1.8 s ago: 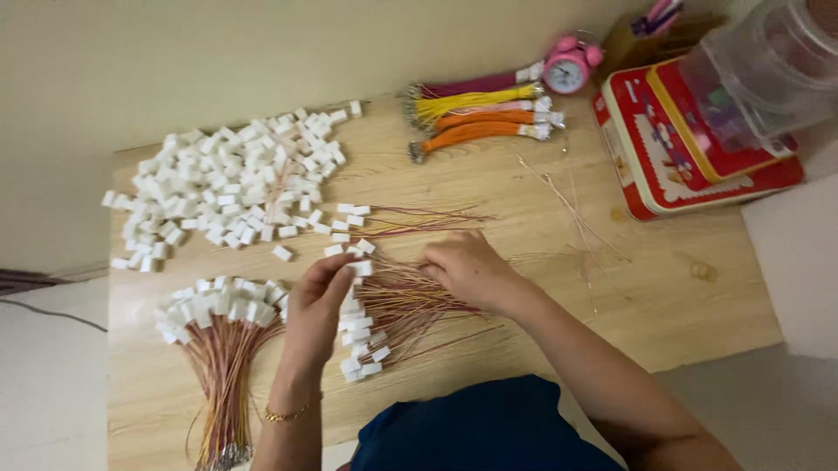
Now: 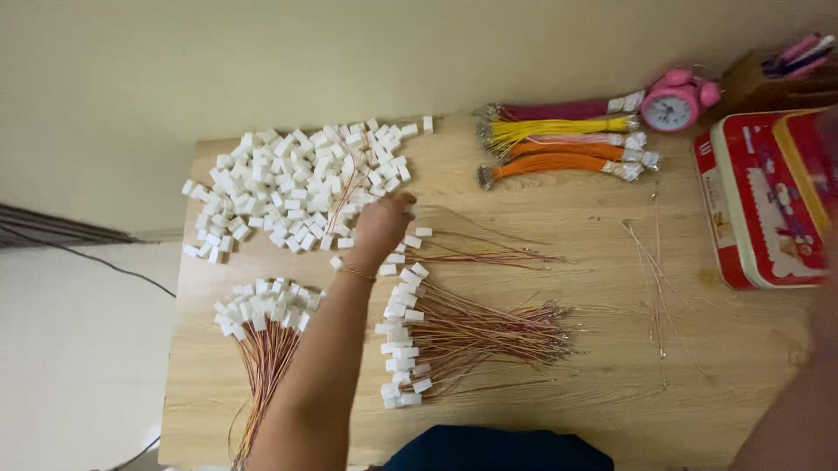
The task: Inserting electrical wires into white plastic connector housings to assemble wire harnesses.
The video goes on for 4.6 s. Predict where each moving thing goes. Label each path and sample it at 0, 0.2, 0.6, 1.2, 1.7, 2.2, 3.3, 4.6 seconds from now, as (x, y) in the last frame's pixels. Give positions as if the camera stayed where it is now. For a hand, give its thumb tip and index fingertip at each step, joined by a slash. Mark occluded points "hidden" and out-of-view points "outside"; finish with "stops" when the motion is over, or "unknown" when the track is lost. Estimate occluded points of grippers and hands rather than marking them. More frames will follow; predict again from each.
white connector with wires: (407, 209) (427, 169) (455, 229) (445, 251) (448, 250) (454, 256) (468, 267) (463, 277)
thin pink wire: hidden hidden (515, 255) (495, 265) (502, 267) (502, 263) (501, 275) (485, 279)
left hand: (410, 216)/(414, 201) (430, 192)/(429, 160) (444, 228)/(447, 194) (429, 244)/(443, 218) (432, 245)/(446, 220) (436, 250)/(449, 224) (455, 262)/(460, 237) (451, 274)/(452, 255)
right hand: (767, 216)/(772, 210) (675, 220)/(671, 215) (521, 261)/(518, 256) (498, 263)/(503, 266) (509, 264)/(511, 272) (513, 261)/(515, 269) (502, 275)/(510, 289) (486, 283)/(495, 287)

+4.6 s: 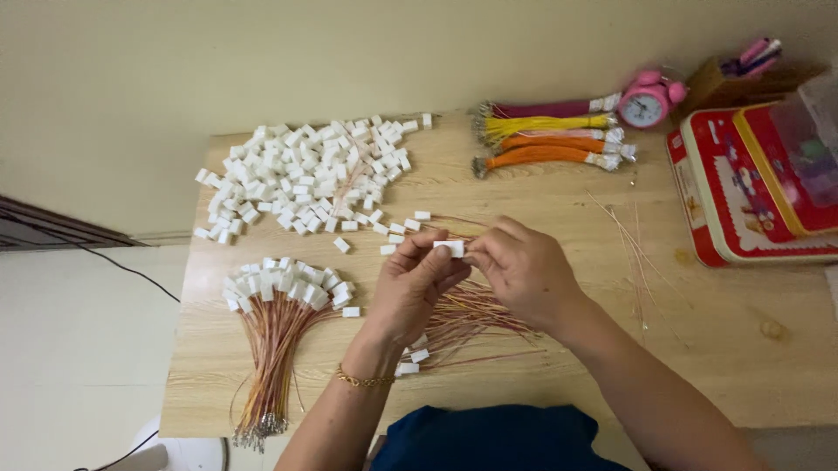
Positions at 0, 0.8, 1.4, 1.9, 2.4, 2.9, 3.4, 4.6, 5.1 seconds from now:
white connector with wires: (449, 249) (409, 292) hidden hidden hidden hidden hidden hidden hidden
white connector with wires: (422, 216) (422, 216) (423, 234) (428, 198) (414, 204) (405, 214) (415, 220) (440, 237) (377, 245)
thin pink wire: (469, 253) (477, 302) hidden hidden hidden hidden hidden hidden hidden
thin pink wire: hidden (620, 238) (615, 262) (612, 238) (549, 174) (445, 223) (439, 234) (446, 246) (436, 249)
left hand: (439, 250)/(440, 236) (404, 303)/(398, 287) (421, 245)/(420, 235) (432, 215)/(433, 199) (420, 216)/(414, 185) (394, 216)/(403, 187) (400, 216)/(410, 199) (426, 236)/(434, 224) (375, 245)/(380, 226)
right hand: (469, 252)/(477, 256) (521, 316)/(517, 314) (602, 230)/(610, 231) (607, 200)/(610, 201) (554, 184)/(551, 177) (472, 223)/(471, 220) (465, 230)/(469, 233) (462, 236)/(469, 248) (477, 257)/(475, 253)

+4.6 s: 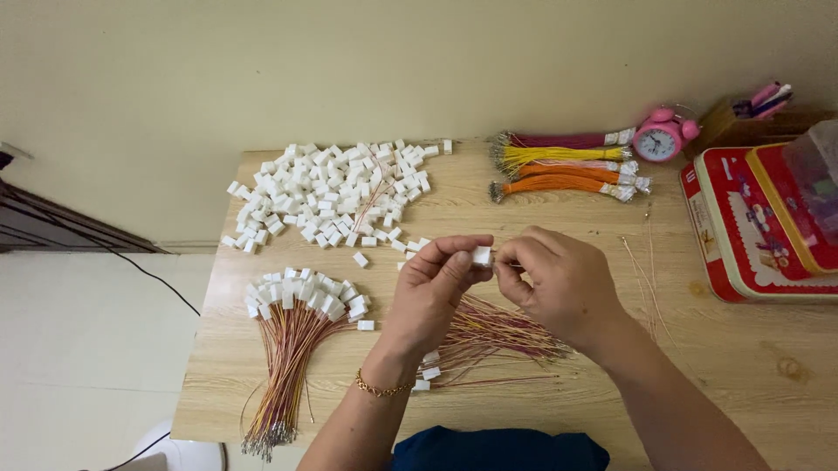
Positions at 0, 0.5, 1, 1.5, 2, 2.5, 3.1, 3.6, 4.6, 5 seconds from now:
white connector with wires: (481, 255) (412, 260) hidden hidden hidden hidden hidden hidden hidden hidden
white connector with wires: (426, 241) (426, 241) (426, 241) (431, 233) (436, 225) (417, 245) (447, 252) (448, 244) (453, 251) (453, 251)
thin pink wire: (499, 263) (474, 267) hidden hidden hidden hidden hidden hidden hidden hidden
thin pink wire: hidden hidden hidden (632, 303) (635, 295) (615, 266) (574, 237) (519, 253) (493, 262) (492, 263)
left hand: (461, 253)/(470, 242) (405, 260)/(411, 242) (417, 268)/(415, 257) (429, 264)/(425, 260) (446, 232)/(446, 219) (429, 249)/(419, 230) (438, 256)/(435, 238) (433, 242)/(440, 225) (433, 244)/(448, 232) (433, 245)/(448, 234)
right hand: (500, 256)/(507, 267) (506, 278)/(503, 273) (567, 298)/(571, 299) (626, 275)/(629, 276) (634, 265)/(640, 270) (611, 268)/(615, 268) (576, 245)/(571, 230) (519, 259)/(515, 255) (506, 252)/(507, 263) (504, 255)/(506, 267)

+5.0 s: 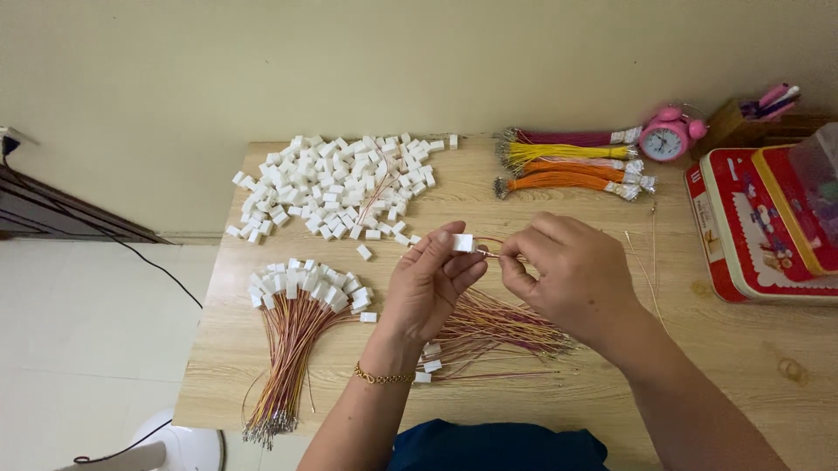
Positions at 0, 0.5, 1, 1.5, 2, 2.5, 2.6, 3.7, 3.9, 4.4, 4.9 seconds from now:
white connector with wires: (462, 243) (469, 248) (479, 256) (460, 278) hidden hidden hidden hidden hidden hidden hidden
white connector with wires: hidden hidden (417, 240) (417, 240) (417, 240) hidden hidden (448, 211) (456, 209) (464, 224) (466, 228)
thin pink wire: (501, 255) (500, 256) (497, 264) (503, 289) hidden hidden hidden hidden hidden hidden hidden
thin pink wire: hidden hidden hidden hidden hidden (642, 296) (648, 300) (629, 222) (596, 222) (511, 241) (506, 234)
left hand: (442, 237)/(457, 227) (449, 242)/(462, 233) (461, 250)/(469, 241) (446, 272)/(450, 263) (410, 286)/(409, 279) (411, 276)/(415, 265) (415, 271)/(418, 266) (444, 223)/(445, 205) (446, 218)/(450, 198) (441, 219)/(459, 210) (441, 223)/(464, 215)
right hand: (514, 248)/(516, 260) (512, 250)/(517, 261) (500, 258)/(510, 269) (489, 288)/(492, 266) (529, 321)/(525, 314) (640, 293)/(645, 290) (645, 285)/(651, 284) (628, 225)/(624, 220) (599, 223)/(595, 224) (514, 243)/(520, 247) (514, 231)/(516, 237)

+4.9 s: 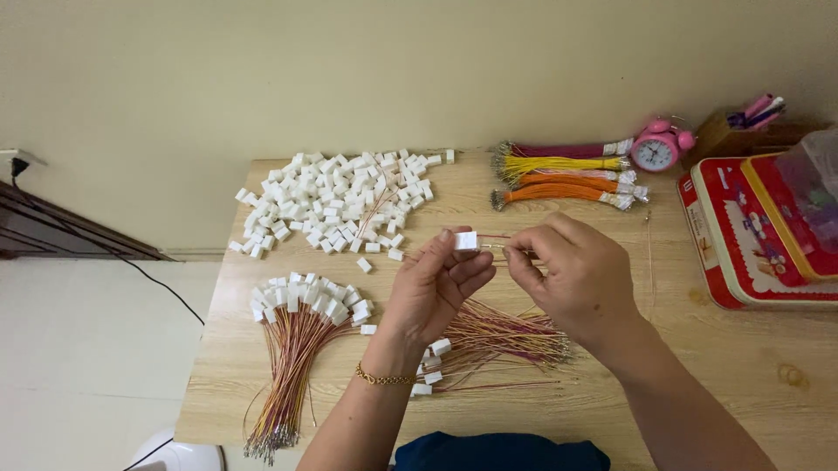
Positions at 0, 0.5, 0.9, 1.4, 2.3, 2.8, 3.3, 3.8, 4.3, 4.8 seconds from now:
white connector with wires: (466, 241) (473, 246) (477, 254) (480, 263) (416, 297) hidden hidden hidden hidden hidden
white connector with wires: (395, 254) (395, 254) (395, 254) (395, 254) (395, 254) (404, 249) (410, 245) (423, 248) (463, 244) (457, 256)
thin pink wire: (507, 247) (505, 252) (510, 259) (500, 269) (480, 310) hidden hidden hidden hidden hidden
thin pink wire: hidden hidden hidden hidden hidden hidden (650, 314) (650, 308) (578, 240) (515, 260)
left hand: (442, 236)/(464, 228) (448, 242)/(468, 237) (453, 247)/(471, 241) (461, 254)/(474, 251) (408, 302)/(410, 297) (390, 282)/(392, 266) (405, 263)/(403, 249) (409, 269)/(414, 253) (456, 259)/(455, 237) (451, 258)/(453, 238)
right hand: (514, 244)/(517, 250) (515, 244)/(515, 254) (516, 253)/(520, 266) (505, 266)/(509, 274) (514, 319)/(510, 318) (575, 303)/(576, 298) (648, 270)/(654, 270) (640, 251)/(644, 258) (582, 245)/(574, 233) (516, 264)/(514, 259)

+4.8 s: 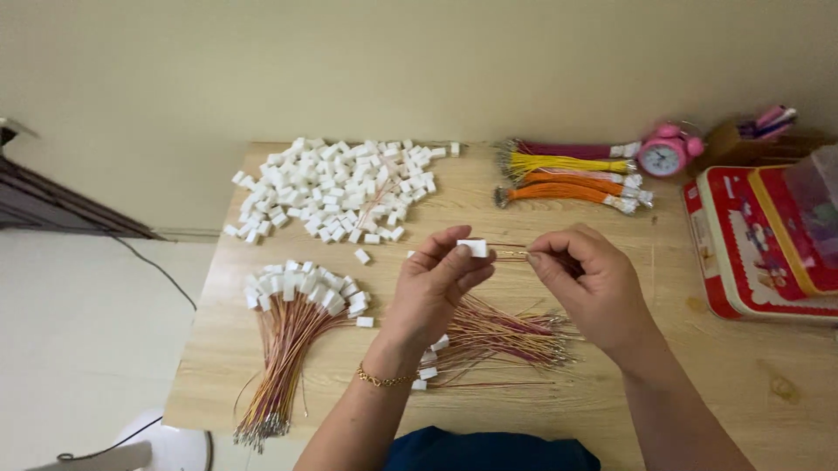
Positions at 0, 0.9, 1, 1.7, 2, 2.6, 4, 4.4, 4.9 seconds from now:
white connector with wires: (473, 247) (479, 247) (481, 247) (491, 255) (491, 264) (424, 294) hidden hidden hidden
white connector with wires: (422, 254) (422, 254) (422, 254) (422, 254) (422, 254) (422, 254) (414, 251) (441, 244) (458, 229)
thin pink wire: (530, 254) (512, 257) (512, 256) (508, 263) (501, 272) (488, 309) hidden hidden hidden
thin pink wire: (653, 275) (653, 275) (653, 275) (653, 275) (653, 275) hidden (652, 309) (636, 242) (525, 242)
left hand: (463, 249)/(465, 228) (461, 251)/(466, 233) (463, 251)/(467, 233) (472, 258)/(473, 240) (472, 265)/(473, 249) (423, 301)/(422, 288) (417, 260)/(417, 241) (436, 251)/(442, 233) (447, 235)/(450, 209)
right hand: (532, 258)/(530, 253) (513, 260)/(514, 263) (513, 258)/(515, 265) (508, 264)/(513, 271) (507, 273)/(509, 277) (515, 319)/(512, 320) (631, 255)/(635, 261) (629, 237)/(630, 227) (529, 246)/(525, 237)

